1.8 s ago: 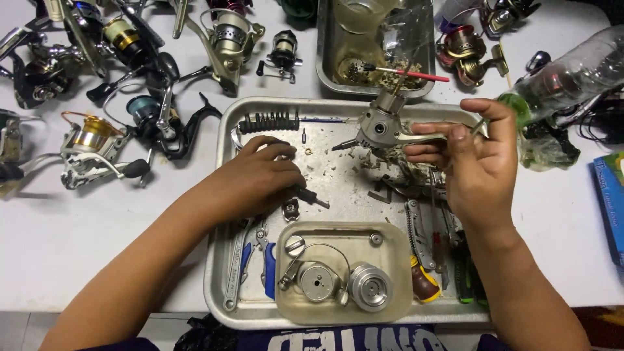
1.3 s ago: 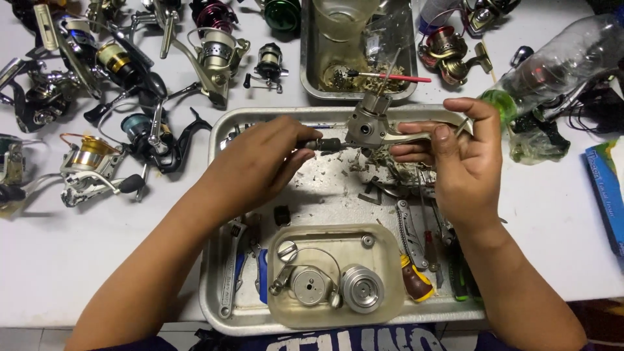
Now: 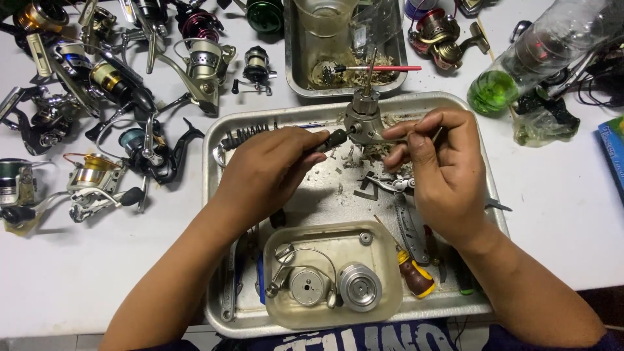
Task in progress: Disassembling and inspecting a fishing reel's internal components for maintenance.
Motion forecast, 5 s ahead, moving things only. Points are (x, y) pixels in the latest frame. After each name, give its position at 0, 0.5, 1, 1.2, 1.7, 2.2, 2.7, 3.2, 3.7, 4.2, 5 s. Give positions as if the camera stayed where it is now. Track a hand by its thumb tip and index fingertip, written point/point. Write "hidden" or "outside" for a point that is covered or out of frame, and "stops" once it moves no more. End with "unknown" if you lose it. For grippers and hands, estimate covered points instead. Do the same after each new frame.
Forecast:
silver fishing reel body: (366, 126) (390, 141) (394, 144) (404, 140) (413, 139) (401, 145) (411, 141) (405, 149) (402, 151) (402, 152) (407, 148)
reel crank handle with black knob: (327, 143) (347, 151) (361, 151) (364, 145) (361, 143) (362, 152) (360, 164) (354, 171) (352, 173) (350, 174) (347, 165)
left hand: (322, 158)/(323, 139) (332, 164)/(342, 150) (337, 165)/(355, 151) (338, 160)/(360, 140) (350, 172)/(346, 128) (356, 183)/(361, 168) (342, 216)/(335, 215) (336, 237)/(332, 224) (339, 227)/(335, 221) (337, 225)/(333, 221) (326, 204)/(326, 200)
right hand: (416, 136)/(419, 132) (431, 150)/(441, 145) (453, 130)/(461, 127) (449, 141)/(459, 136) (474, 142)/(483, 140) (435, 148)/(442, 140) (449, 145)/(455, 137) (439, 154)/(446, 146) (441, 150)/(445, 141) (445, 153)/(447, 143) (457, 156)/(462, 153)

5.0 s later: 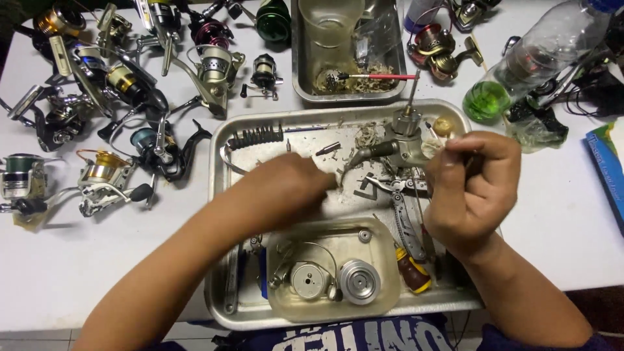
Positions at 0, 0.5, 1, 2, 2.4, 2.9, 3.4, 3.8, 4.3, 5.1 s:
silver fishing reel body: (406, 146) (403, 147) (382, 157) (399, 147) (385, 147) (408, 143) (412, 155) (409, 154) (419, 139) (407, 143)
reel crank handle with black knob: (349, 164) (354, 167) (333, 154) (350, 168) (343, 157) (360, 161) (357, 159) (356, 150) (362, 158) (365, 152)
left hand: (329, 201)/(329, 197) (335, 220)/(343, 209) (317, 149)/(319, 143) (298, 195)/(316, 183) (331, 196)/(358, 180) (314, 209)/(324, 209) (311, 179)/(325, 149) (329, 165)/(341, 151) (325, 200)/(336, 186) (359, 159)/(359, 157)
right hand: (452, 153)/(457, 150) (436, 148)/(441, 139) (420, 155)/(419, 154) (501, 111)/(511, 111) (444, 126)/(444, 121) (474, 135)/(481, 137) (470, 159)/(479, 162) (450, 166)/(450, 163) (485, 139)/(496, 138) (439, 155)/(449, 149)

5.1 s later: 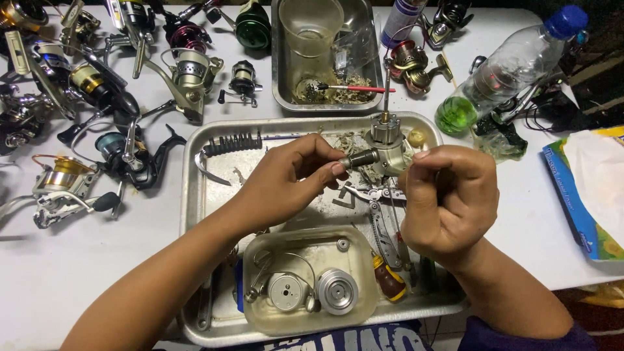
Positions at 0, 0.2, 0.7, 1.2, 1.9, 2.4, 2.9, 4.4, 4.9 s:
silver fishing reel body: (389, 155) (389, 158) (388, 159) (374, 163) (435, 139) (388, 161) (320, 155) (291, 155) (281, 155)
reel crank handle with black knob: (347, 163) (345, 162) (342, 160) (341, 165) (205, 179) (230, 195) hidden (167, 224) (167, 224)
crumpled white tissue: (353, 180) (353, 180) (353, 180) (353, 180) (353, 180) hidden hidden (295, 131) (287, 139)
left hand: (342, 170)/(342, 167) (342, 169)/(342, 166) (342, 166)/(343, 164) (327, 171)/(333, 161) (225, 180)/(219, 172) (236, 204)/(231, 204) (295, 151)/(303, 118) (266, 135)/(304, 128) (254, 133)/(300, 139)
right hand: (419, 167)/(429, 162) (414, 182)/(421, 174) (417, 175)/(430, 174) (333, 238)/(342, 245) (479, 167)/(472, 204) (417, 179)/(425, 173) (389, 116)/(393, 101) (309, 151)/(307, 138) (294, 153)/(292, 146)

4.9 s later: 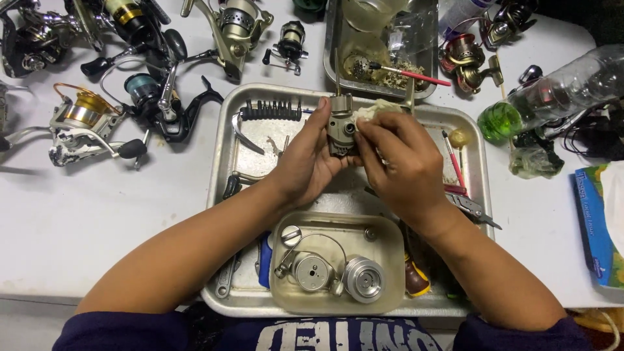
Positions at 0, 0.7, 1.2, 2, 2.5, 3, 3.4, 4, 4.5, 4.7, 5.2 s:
silver fishing reel body: (343, 129) (343, 115) (341, 124) (345, 139) (354, 133) (329, 121) (319, 133) (314, 131) (308, 122) (301, 120) (295, 107)
crumpled white tissue: (374, 111) (367, 104) (371, 114) (368, 100) (404, 129) (364, 130) (338, 105) (344, 135) (337, 119) (328, 119) (309, 111)
left hand: (323, 100)/(364, 115) (335, 116)/(350, 115) (322, 104)/(347, 100) (363, 157)/(366, 117) (357, 150)/(362, 102) (338, 112)/(335, 77) (319, 107)/(344, 89) (311, 103)/(360, 85) (300, 96)/(344, 80) (297, 91)/(336, 75) (301, 96)/(325, 92)
right hand: (360, 129)/(360, 122) (337, 125)/(338, 126) (364, 124)/(361, 122) (369, 128)/(357, 126) (420, 113)/(408, 109) (383, 129)/(374, 119) (344, 118)/(336, 111) (341, 152)/(332, 145) (334, 124)/(329, 116) (321, 127)/(319, 121) (308, 103)/(305, 90)

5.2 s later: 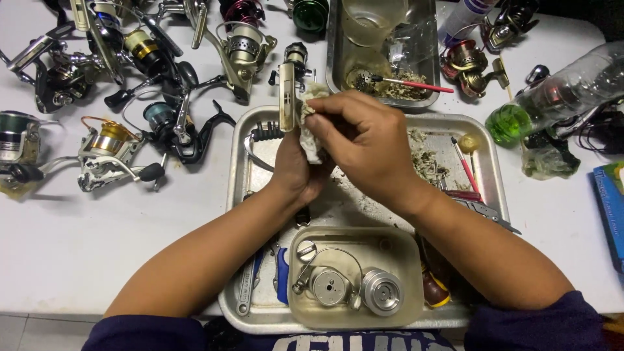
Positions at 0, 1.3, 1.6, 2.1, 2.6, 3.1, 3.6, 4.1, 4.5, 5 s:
silver fishing reel body: (300, 122) (337, 142) (340, 147) (335, 143) (337, 148) (333, 142) (299, 126) (229, 133) (219, 126) (268, 124)
crumpled white tissue: (312, 127) (376, 109) (380, 128) (391, 132) (393, 141) (398, 185) (464, 225) (448, 240) stops
left hand: (306, 111)/(328, 106) (331, 123)/(340, 114) (338, 130)/(349, 126) (327, 117)/(333, 103) (332, 124)/(338, 114) (328, 116)/(339, 103) (290, 94)/(316, 76) (220, 103)/(242, 94) (194, 97)/(234, 106) (261, 117)/(262, 98)
right hand: (310, 119)/(306, 108) (370, 140)/(367, 129) (373, 146)/(368, 158) (371, 154)/(378, 148) (366, 159)/(376, 159) (411, 189)/(409, 186) (473, 233)/(473, 226) (457, 183)/(435, 146) (374, 143)/(362, 129) (361, 163)/(366, 160)

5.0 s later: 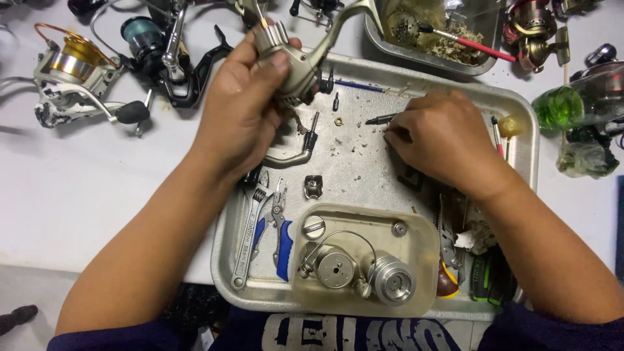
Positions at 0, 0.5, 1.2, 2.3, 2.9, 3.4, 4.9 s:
silver fishing reel body: (293, 74) (311, 89) (342, 105) (321, 72) (370, 82) (372, 117) (355, 99)
left hand: (287, 62)/(287, 34) (306, 76)/(309, 54) (331, 104)/(339, 68) (312, 83)/(314, 48) (363, 104)/(358, 56) (369, 144)/(375, 86) (349, 122)/(345, 72)
right hand: (389, 135)/(395, 132) (428, 140)/(430, 141) (427, 145)/(425, 136) (399, 135)/(400, 111) (425, 145)/(430, 123) (433, 140)/(439, 130) (430, 141)/(444, 119)

